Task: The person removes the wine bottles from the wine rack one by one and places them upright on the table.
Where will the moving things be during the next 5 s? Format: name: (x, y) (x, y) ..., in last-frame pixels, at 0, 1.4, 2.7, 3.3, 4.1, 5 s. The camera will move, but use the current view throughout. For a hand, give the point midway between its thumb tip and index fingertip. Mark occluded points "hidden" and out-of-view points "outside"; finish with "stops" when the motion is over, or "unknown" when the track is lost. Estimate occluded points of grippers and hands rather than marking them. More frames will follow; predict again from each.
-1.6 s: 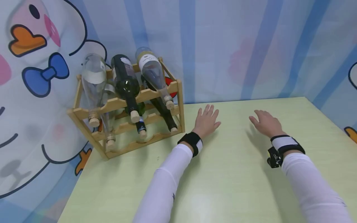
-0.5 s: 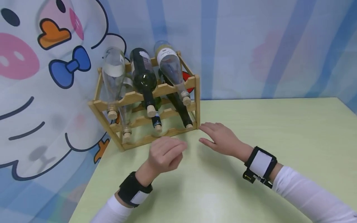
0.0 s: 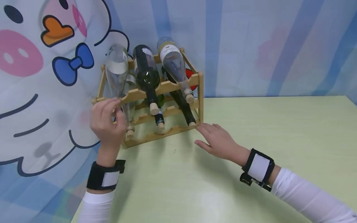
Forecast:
tall tapered green wine bottle: (178, 98) (177, 97) (201, 120) (248, 121) (244, 96) (244, 99)
left hand: (121, 105) (106, 90) unknown
right hand: (194, 134) (184, 116) (209, 149) (254, 114) (242, 69) (242, 68)

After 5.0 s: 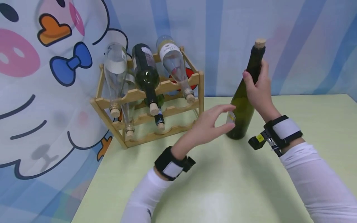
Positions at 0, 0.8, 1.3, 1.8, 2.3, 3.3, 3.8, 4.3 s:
green wine bottle with cream label and blue neck band: (158, 100) (158, 100) (158, 100) (158, 100) (158, 100) (155, 105) (158, 119) (160, 130)
left hand: (228, 113) (102, 91) (103, 95) (103, 95) (103, 95) (103, 96) (103, 95) (160, 139)
right hand: (243, 68) (242, 70) (243, 73) (197, 117) (163, 114) (157, 124) (159, 142) (158, 159)

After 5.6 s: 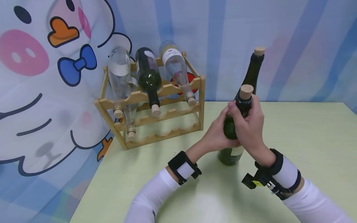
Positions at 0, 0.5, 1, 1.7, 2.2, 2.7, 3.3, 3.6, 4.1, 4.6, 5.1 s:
green wine bottle with cream label and blue neck band: (234, 128) (239, 124) (241, 115) (243, 107) stops
left hand: (233, 121) (239, 119) (239, 110) unknown
right hand: (229, 99) (238, 91) (241, 84) (244, 75) (244, 75) (244, 76) (243, 77) (243, 77) (247, 74) (191, 86) (182, 98)

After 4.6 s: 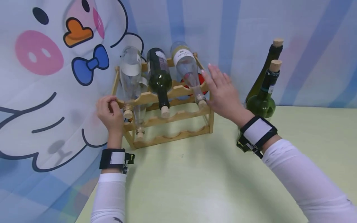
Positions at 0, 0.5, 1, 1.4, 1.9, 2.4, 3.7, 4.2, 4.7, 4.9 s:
clear wine bottle with white and gold label: (186, 68) (188, 70) (194, 82) (196, 97) (200, 122) (240, 149) (298, 129) (300, 118) stops
left hand: (119, 99) (119, 99) (119, 100) (153, 118) (208, 125) (244, 139) (294, 121) (294, 112) (293, 112) (288, 118)
right hand: (202, 88) (192, 100) (188, 118) (185, 139) (187, 172) (229, 148) (303, 84) (304, 76) stops

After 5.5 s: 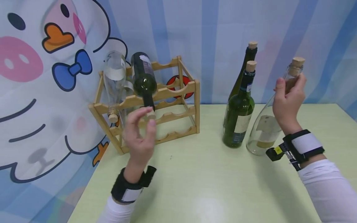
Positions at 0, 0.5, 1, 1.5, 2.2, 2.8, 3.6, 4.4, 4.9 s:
dark wine bottle with dark label: (144, 79) (144, 79) (144, 79) (144, 79) (144, 79) (144, 79) (145, 81) (145, 99) (141, 121)
left hand: (154, 114) (102, 100) (106, 104) (109, 105) (109, 106) (109, 107) (109, 106) (101, 113) (139, 125)
right hand: (276, 77) (276, 78) (276, 79) (277, 79) (246, 81) (163, 98) (150, 103) (145, 123) (133, 157)

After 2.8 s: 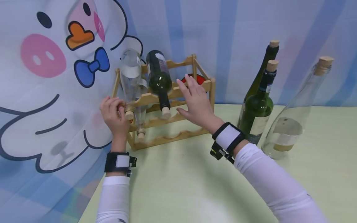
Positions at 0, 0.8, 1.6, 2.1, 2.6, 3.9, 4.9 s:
dark wine bottle with dark label: (160, 78) (160, 80) (161, 97) (158, 119) (208, 146) (284, 145) (296, 121)
left hand: (125, 104) (125, 104) (117, 110) (156, 123) unknown
right hand: (177, 97) (164, 102) (160, 122) (150, 155) (193, 156) (286, 111) (297, 89)

